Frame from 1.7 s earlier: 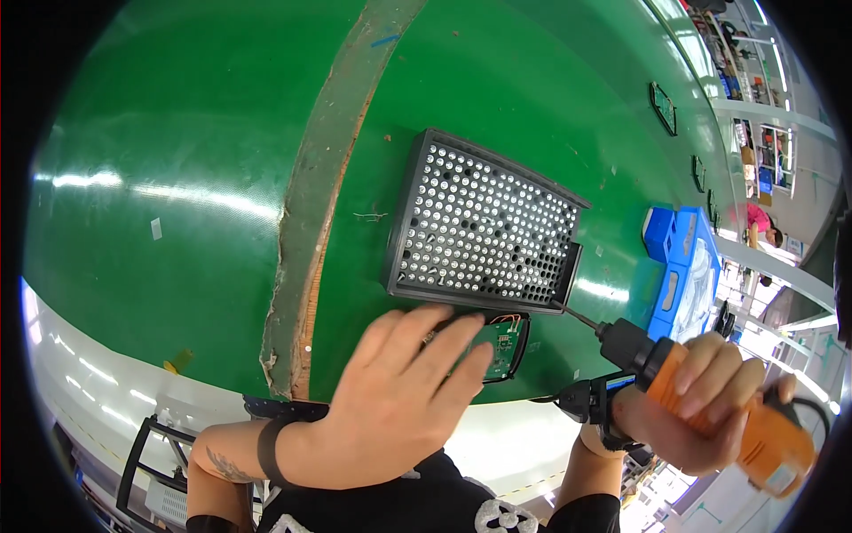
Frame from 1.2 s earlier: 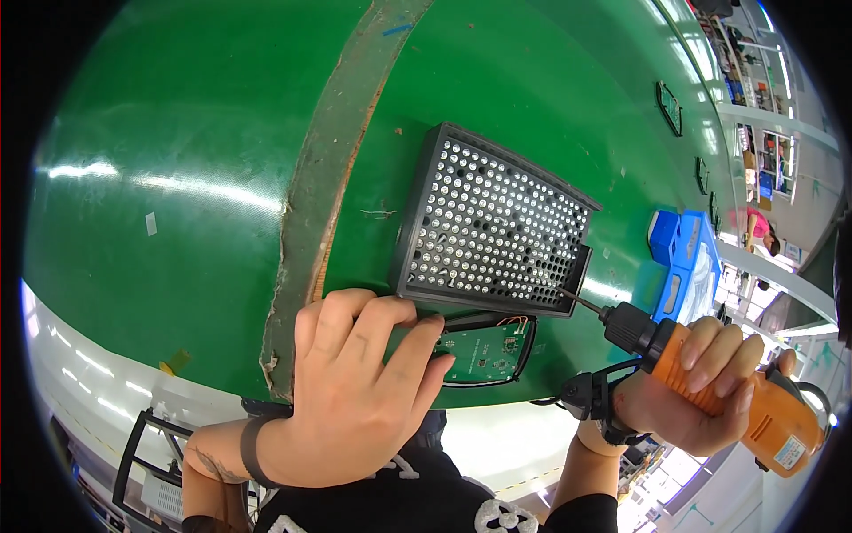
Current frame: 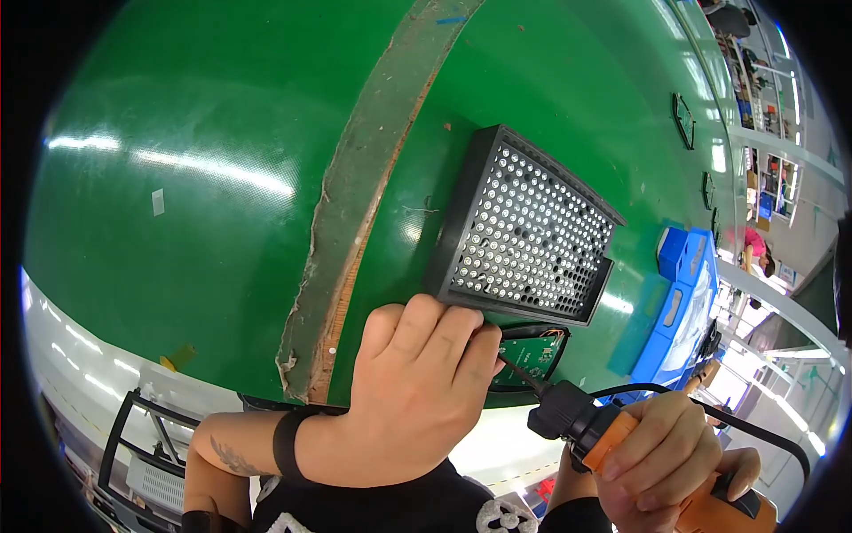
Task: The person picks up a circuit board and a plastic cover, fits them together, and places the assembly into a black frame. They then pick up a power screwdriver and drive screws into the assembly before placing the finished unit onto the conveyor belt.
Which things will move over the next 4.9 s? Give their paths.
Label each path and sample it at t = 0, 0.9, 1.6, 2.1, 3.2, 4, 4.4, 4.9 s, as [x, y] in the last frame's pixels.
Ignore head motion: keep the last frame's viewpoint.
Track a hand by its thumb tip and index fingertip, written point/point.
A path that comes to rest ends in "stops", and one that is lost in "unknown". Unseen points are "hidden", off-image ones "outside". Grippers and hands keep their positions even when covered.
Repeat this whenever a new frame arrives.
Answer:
orange power screwdriver: [652, 473] [635, 475] [735, 516] [663, 303] stops
circuit board in black frame: [503, 357] hidden [574, 415] [583, 400] [667, 483] [598, 524] outside [616, 518]
clear plastic cover: hidden hidden hidden hidden [660, 513] [607, 522] outside [620, 520]
right hand: [664, 530]/[762, 481] outside/[746, 512] [675, 513]/[753, 454] [637, 348]/[660, 292] [522, 438]/[577, 389] [533, 414]/[564, 371] [571, 395]/[561, 392] [523, 428]/[549, 373]

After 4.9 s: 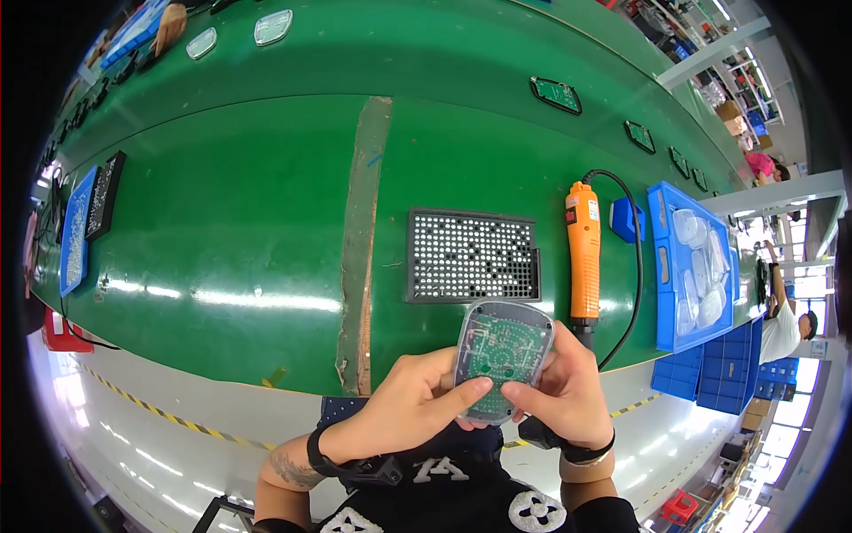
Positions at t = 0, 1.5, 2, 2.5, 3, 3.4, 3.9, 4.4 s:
orange power screwdriver: [583, 257] [741, 232] [634, 234] [608, 232] [627, 264] [590, 423] [577, 416] [574, 412]
circuit board in black frame: [501, 361] [417, 21] hidden hidden hidden hidden hidden hidden
clear plastic cover: [501, 360] [417, 19] hidden hidden hidden hidden hidden hidden
circuit board in black frame: [556, 95] [561, 103] [463, 349] [471, 350] stops
left hand: [488, 383]/[495, 375] [529, 133]/[540, 108] [452, 394]/[463, 362] [459, 387]/[467, 361] stops
right hand: [504, 377]/[513, 336] [754, 258]/[730, 194] [672, 232]/[709, 187] [665, 221]/[691, 180] [685, 298]/[720, 246] [650, 490]/[655, 468] [609, 493]/[656, 462] [603, 483]/[616, 459]

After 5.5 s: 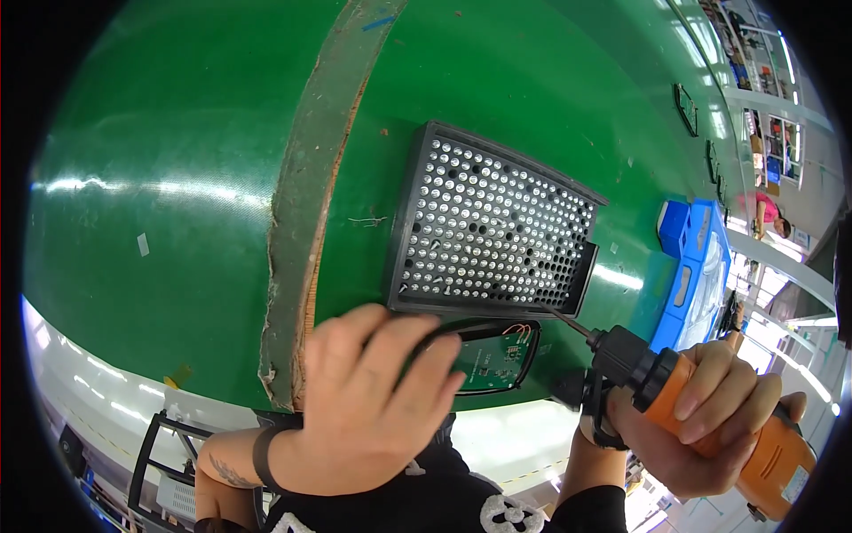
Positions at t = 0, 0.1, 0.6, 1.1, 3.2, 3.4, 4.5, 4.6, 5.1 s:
orange power screwdriver: [706, 416] [704, 414] [705, 404] [702, 414] [603, 497] [603, 497] [596, 506] [612, 510] [626, 252]
left hand: [446, 386]/[449, 355] [432, 377]/[431, 340] stops
right hand: [728, 454]/[750, 416] [734, 447]/[762, 400] [723, 436]/[771, 375] [717, 458]/[792, 399] unknown

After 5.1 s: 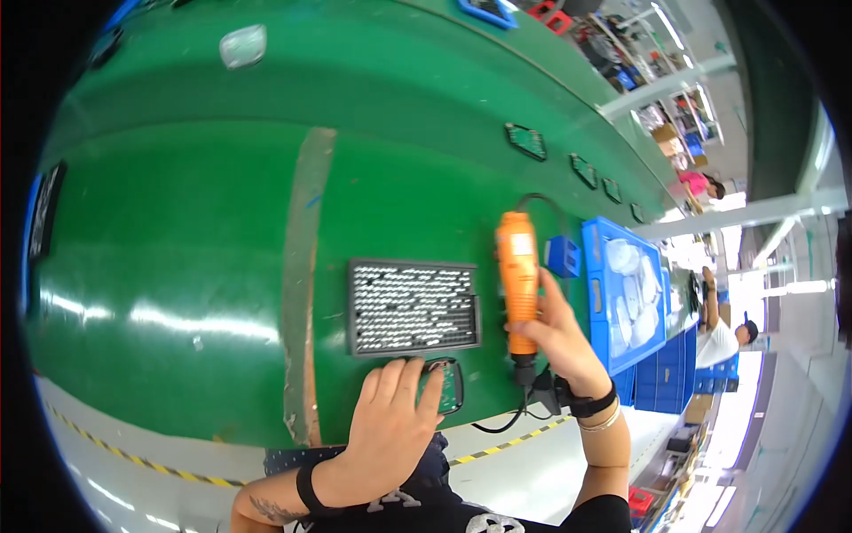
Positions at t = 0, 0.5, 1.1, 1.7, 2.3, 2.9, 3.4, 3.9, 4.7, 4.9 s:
orange power screwdriver: [519, 290] [525, 298] [525, 298] [525, 298] [525, 298] [525, 298] [519, 296] [583, 312] [633, 336] [608, 335]
circuit board in black frame: [429, 388] [425, 404] [435, 406] [443, 437] [440, 433] [442, 446] [366, 50] [383, 65] stops
clear plastic cover: hidden hidden hidden [457, 453] [437, 431] [441, 445] [366, 46] [383, 63] stops
circuit board in black frame: [526, 141] [526, 141] [526, 141] [526, 141] [526, 141] [526, 141] [526, 141] [514, 133] [404, 418] [406, 396]
left hand: [432, 416]/[433, 375] [425, 414]/[417, 377] [438, 397]/[440, 352] [468, 481]/[463, 386] [440, 457]/[449, 400] [430, 470]/[433, 432] [392, 76]/[366, 56] [491, 127]/[485, 104] [392, 441]/[404, 404] [401, 438]/[405, 404]
right hand: [524, 318]/[537, 264] [623, 319]/[637, 293] [620, 323]/[627, 310] [489, 470]/[465, 473] [463, 424]/[451, 389] [466, 417]/[457, 396] [514, 336]/[539, 285] [579, 333]/[574, 286] [655, 336]/[678, 288] [624, 328]/[653, 274]

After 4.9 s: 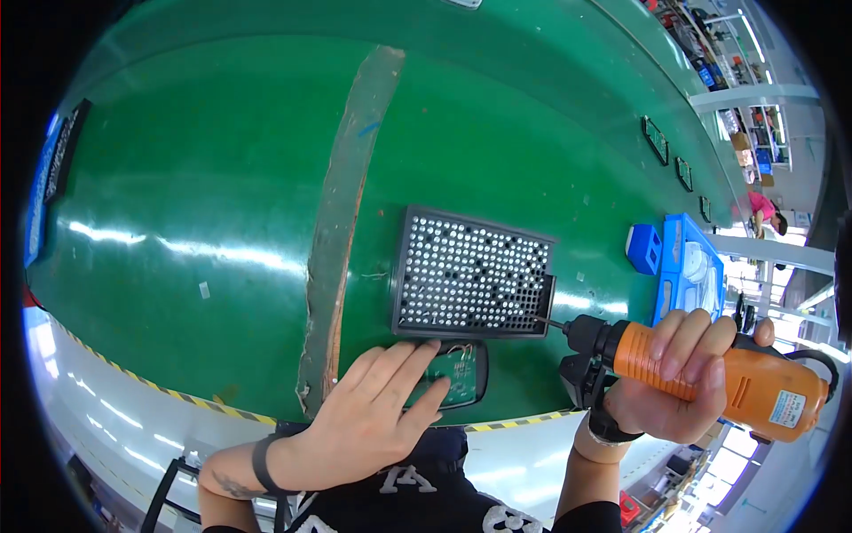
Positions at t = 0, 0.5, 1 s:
orange power screwdriver: [699, 373] [688, 358] [654, 402]
left hand: [423, 424]/[437, 389] [427, 408]/[438, 381] [430, 407]/[441, 381]
right hand: [719, 371]/[763, 313] [716, 353]/[760, 300] [680, 421]/[753, 364]

